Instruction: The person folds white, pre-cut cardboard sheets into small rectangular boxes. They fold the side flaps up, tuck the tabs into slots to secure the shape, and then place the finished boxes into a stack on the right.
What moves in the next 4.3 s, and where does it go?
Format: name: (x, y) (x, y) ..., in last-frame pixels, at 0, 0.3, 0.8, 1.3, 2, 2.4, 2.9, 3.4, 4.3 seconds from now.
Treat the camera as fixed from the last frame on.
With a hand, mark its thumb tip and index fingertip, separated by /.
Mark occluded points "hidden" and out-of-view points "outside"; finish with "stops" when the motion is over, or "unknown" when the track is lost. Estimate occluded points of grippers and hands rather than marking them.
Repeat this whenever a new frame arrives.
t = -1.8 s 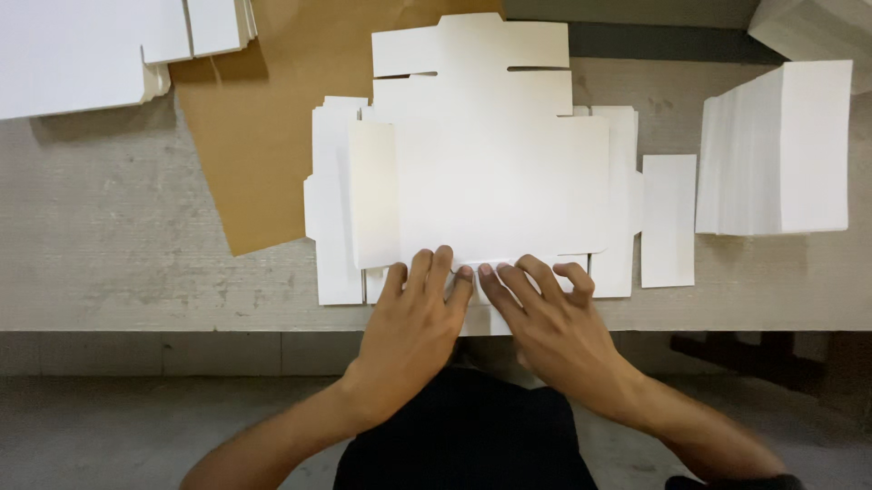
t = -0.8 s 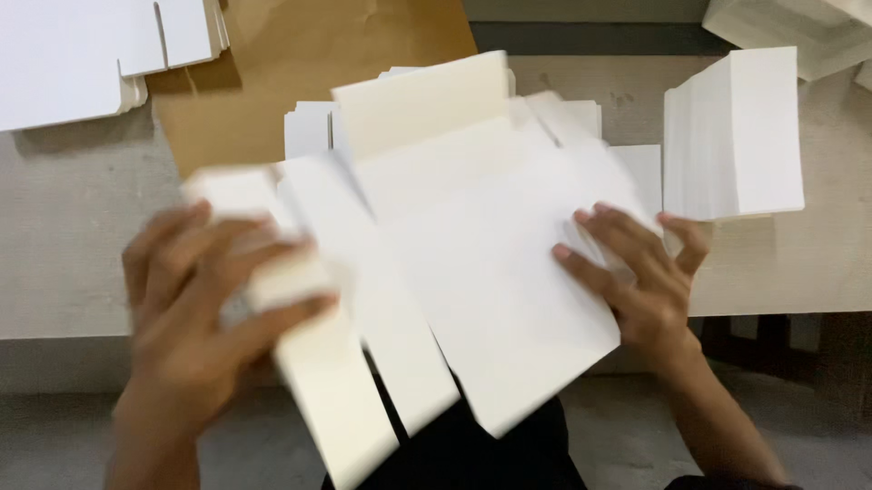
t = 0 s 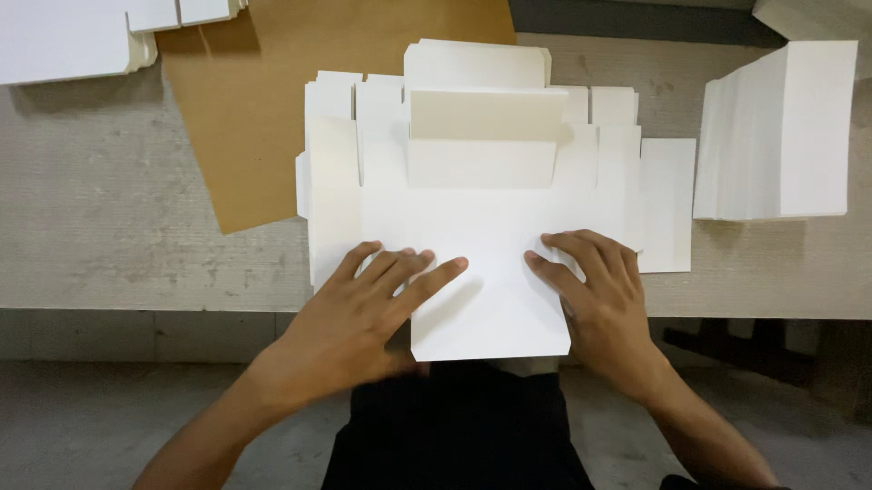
white cardboard box blank with creased flaps: (480, 225) (480, 219) (479, 210) (478, 207) (483, 206) (483, 203) stops
left hand: (420, 362)/(457, 262) (407, 274)/(445, 230) (433, 235)/(438, 206) (439, 240)/(410, 157) (416, 293)/(420, 287) (441, 263)/(422, 203) (440, 269)/(439, 211) (451, 241)/(450, 234) (455, 272)/(456, 245)
right hand: (575, 282)/(534, 256) (545, 279)/(536, 253) (491, 245)/(520, 212) (501, 257)/(547, 209) (541, 290)/(527, 294) (509, 267)/(553, 216) (460, 290)/(488, 190) (522, 268)/(498, 223) (542, 282)/(550, 235)

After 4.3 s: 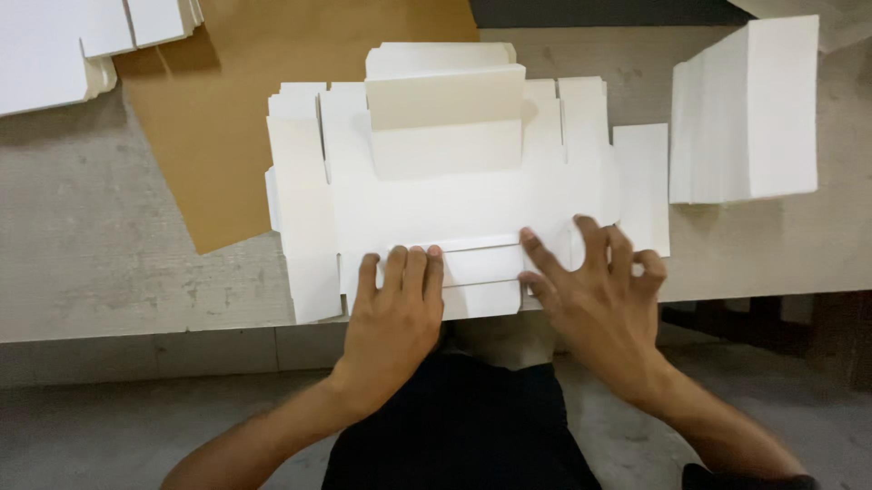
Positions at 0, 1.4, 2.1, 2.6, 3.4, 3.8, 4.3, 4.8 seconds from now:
white cardboard box blank with creased flaps: (450, 201) (466, 192) (458, 196) (456, 193) (448, 200) (448, 191) (450, 174) (456, 164)
flat white pre-cut cardboard sheet: hidden (294, 234) (283, 214) (265, 218) stops
left hand: (432, 275)/(432, 249) (336, 394)/(290, 264) (383, 408)/(304, 261) (427, 335)/(464, 253) (415, 240)/(409, 170) (392, 242)/(423, 209) (433, 306)/(425, 294) (438, 268)/(429, 205)
right hand: (522, 278)/(526, 232) (553, 328)/(502, 282) (525, 354)/(478, 292) (526, 325)/(477, 286) (434, 280)/(440, 156) (481, 269)/(475, 192) (479, 298)/(479, 286) (462, 273)/(471, 197)

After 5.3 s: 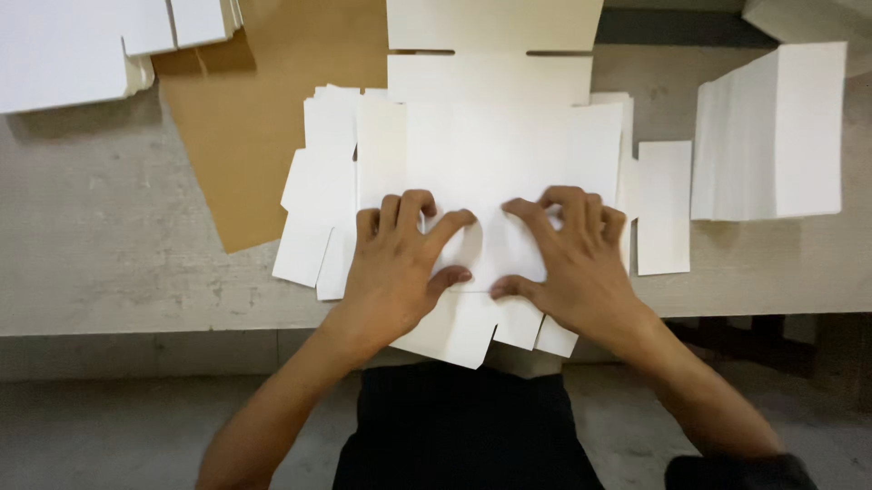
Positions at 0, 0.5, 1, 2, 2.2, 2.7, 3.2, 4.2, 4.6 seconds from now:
white cardboard box blank with creased flaps: (486, 177) (484, 177) (485, 174) (483, 172) (482, 171) (478, 211) (462, 203) (465, 237) (457, 244)
left hand: (463, 274)/(465, 219) (466, 253)/(460, 250) (456, 282)/(469, 251) (463, 250)/(471, 225) (457, 240)/(468, 208) (422, 287)/(429, 293) (399, 267)/(391, 294) (358, 245)/(380, 265) (376, 268)/(392, 266)
right hand: (496, 295)/(507, 207) (498, 293)/(492, 245) (509, 281)/(487, 249) (513, 302)/(509, 265) (515, 280)/(507, 254) (479, 330)/(469, 295) (617, 186)/(622, 148) (574, 245)/(537, 241) (535, 247)/(515, 267)

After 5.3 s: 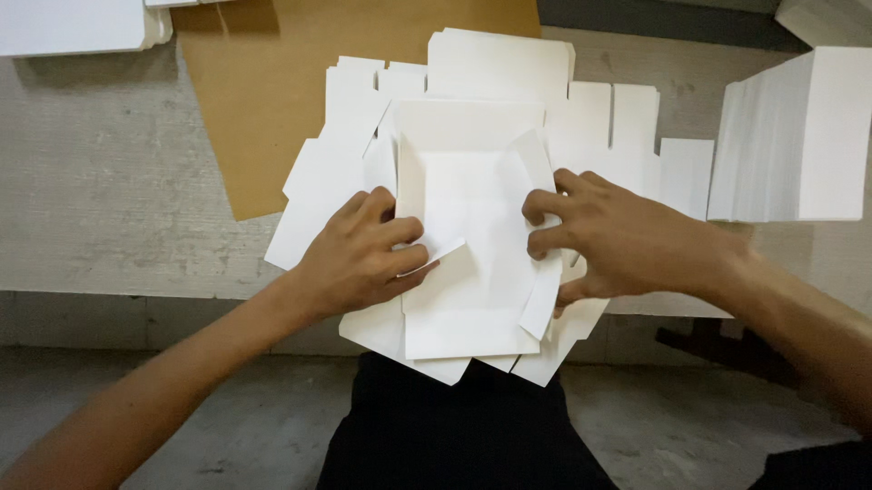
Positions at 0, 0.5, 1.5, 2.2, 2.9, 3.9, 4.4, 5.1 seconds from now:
white cardboard box blank with creased flaps: (473, 222) (476, 221) (480, 215) (470, 212) (468, 200) (477, 173) (468, 173) (452, 184)
left hand: (425, 266)/(408, 262) (421, 265)/(416, 260) (446, 261)/(468, 254) (401, 284)/(431, 270) (425, 279)/(428, 270) (511, 233)/(529, 196) (538, 212)/(531, 205) (435, 285)/(407, 256)
right hand: (553, 307)/(549, 264) (524, 264)/(529, 264) (539, 253)/(500, 256) (551, 343)/(524, 266) (540, 256)/(525, 256) (536, 251)/(544, 223) (532, 249)/(537, 214) (528, 245)/(544, 216)

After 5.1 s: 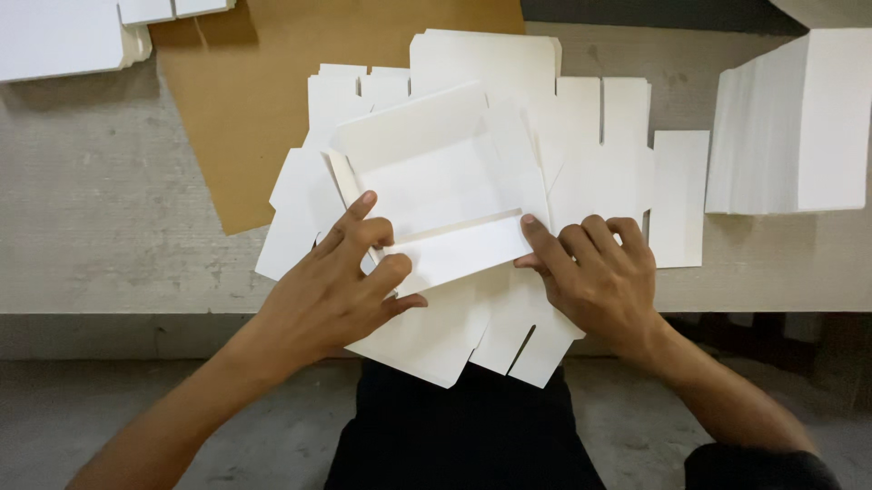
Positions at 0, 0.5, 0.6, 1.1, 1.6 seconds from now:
left hand: (424, 294)/(392, 267) (425, 301)/(383, 277) (421, 285)/(386, 275) (412, 307)/(379, 285) (445, 277)/(410, 274)
right hand: (516, 249)/(531, 219) (519, 260)/(511, 220) (520, 268)/(486, 232) (455, 272)/(464, 238) (456, 263)/(480, 260)

